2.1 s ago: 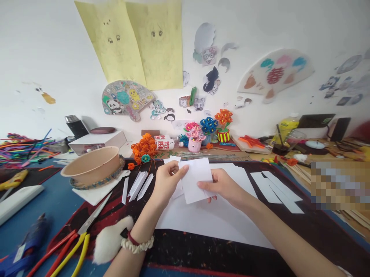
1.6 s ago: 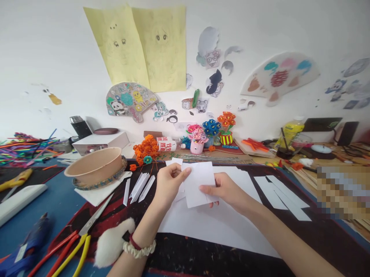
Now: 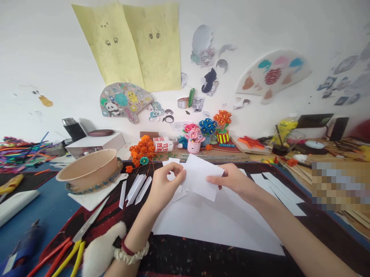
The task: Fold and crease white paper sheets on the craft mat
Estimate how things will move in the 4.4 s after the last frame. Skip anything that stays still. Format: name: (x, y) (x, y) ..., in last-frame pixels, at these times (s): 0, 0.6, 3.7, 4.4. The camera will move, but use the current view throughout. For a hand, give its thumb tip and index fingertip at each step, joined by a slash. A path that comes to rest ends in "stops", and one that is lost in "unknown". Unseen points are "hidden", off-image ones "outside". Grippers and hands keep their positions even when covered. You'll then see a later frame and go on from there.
small white paper square: (202, 177) (201, 172) (211, 186) (212, 188)
left hand: (184, 170)/(184, 177) (187, 172)/(184, 177) (204, 193)/(200, 200) (203, 190)/(205, 186)
right hand: (206, 181)/(209, 183) (208, 172)/(207, 172) (220, 192)/(223, 199) (217, 188)/(218, 190)

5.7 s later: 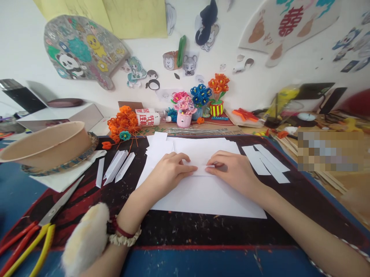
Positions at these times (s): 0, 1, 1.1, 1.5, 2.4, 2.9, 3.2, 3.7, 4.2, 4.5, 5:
left hand: (191, 172)/(199, 171) (186, 173)/(202, 172) (187, 174)/(202, 172) (190, 179)/(203, 173) (180, 174)/(202, 173) (183, 176)/(203, 176) (181, 175)/(202, 174) (180, 175)/(202, 174) (182, 176)/(202, 176) (185, 176)/(205, 174) (183, 177)/(202, 176)
right hand: (207, 167)/(209, 169) (209, 168)/(211, 169) (209, 168)/(211, 169) (209, 168)/(211, 169) (209, 167)/(212, 169) (210, 166)/(213, 170) (210, 167)/(214, 170) (211, 166)/(214, 170) (211, 167)/(210, 165) (203, 173)/(201, 159) (213, 175)/(206, 159)

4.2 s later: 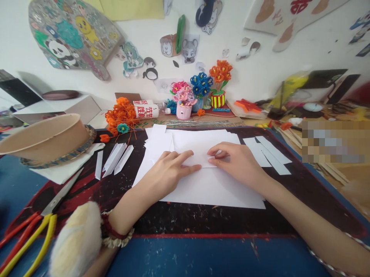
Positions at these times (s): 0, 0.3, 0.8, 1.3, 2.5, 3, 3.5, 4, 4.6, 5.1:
left hand: (181, 169)/(201, 168) (184, 169)/(204, 166) (181, 169)/(201, 168) (180, 168)/(200, 168) (182, 160)/(186, 149) (182, 161)/(187, 150) (183, 162)/(198, 153) (190, 167)/(205, 167) (197, 172)/(211, 167) (196, 170)/(213, 167)
right hand: (211, 159)/(210, 158) (202, 165)/(201, 152) (212, 167)/(206, 152) (209, 162)/(209, 157) (208, 160)/(211, 161) (208, 160)/(212, 161) (207, 160)/(212, 161) (207, 159)/(213, 161) (208, 158)/(212, 160) (208, 162)/(214, 160)

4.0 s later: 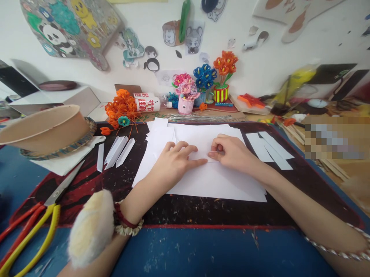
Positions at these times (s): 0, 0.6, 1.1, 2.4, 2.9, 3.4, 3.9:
left hand: (191, 161)/(207, 161) (198, 165)/(213, 161) (198, 164)/(214, 161) (166, 165)/(178, 161) (193, 161)/(193, 162) (188, 162)/(193, 153) (188, 162)/(192, 150)
right hand: (209, 153)/(215, 155) (210, 153)/(214, 154) (209, 156)/(216, 154) (209, 156)/(216, 154) (206, 162)/(207, 155) (208, 161)/(204, 152) (209, 161)/(205, 150)

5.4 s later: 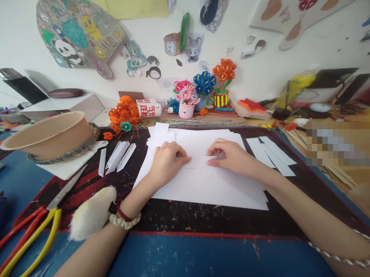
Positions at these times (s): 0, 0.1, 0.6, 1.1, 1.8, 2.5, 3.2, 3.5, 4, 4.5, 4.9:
left hand: (188, 158)/(185, 160) (187, 158)/(184, 160) (188, 157)/(186, 159) (188, 158)/(186, 160) (189, 159)/(186, 159) (199, 175)/(204, 170) (174, 177)/(188, 168) (161, 178)/(177, 169) (182, 177)/(193, 168) (191, 173)/(198, 167) (202, 169)/(196, 172)
right hand: (208, 162)/(209, 159) (208, 162)/(209, 159) (208, 162)/(209, 160) (208, 162)/(209, 159) (196, 158)/(207, 155) stops

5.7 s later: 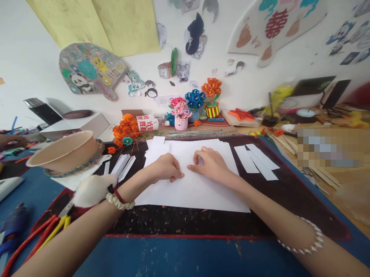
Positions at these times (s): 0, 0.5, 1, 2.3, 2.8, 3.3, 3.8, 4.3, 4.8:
left hand: (184, 177)/(178, 180) (185, 168)/(180, 174) (184, 169)/(182, 173) (184, 169)/(182, 173) (184, 176)/(187, 166) (183, 170)/(184, 162) (183, 169)/(183, 164) (181, 165)/(180, 163) (179, 165)/(177, 166)
right hand: (188, 166)/(198, 165) (188, 166)/(198, 166) (192, 171)/(202, 174) (210, 176)/(224, 173) (200, 177)/(195, 166) (202, 167)/(203, 167) (200, 164)/(202, 166) stops

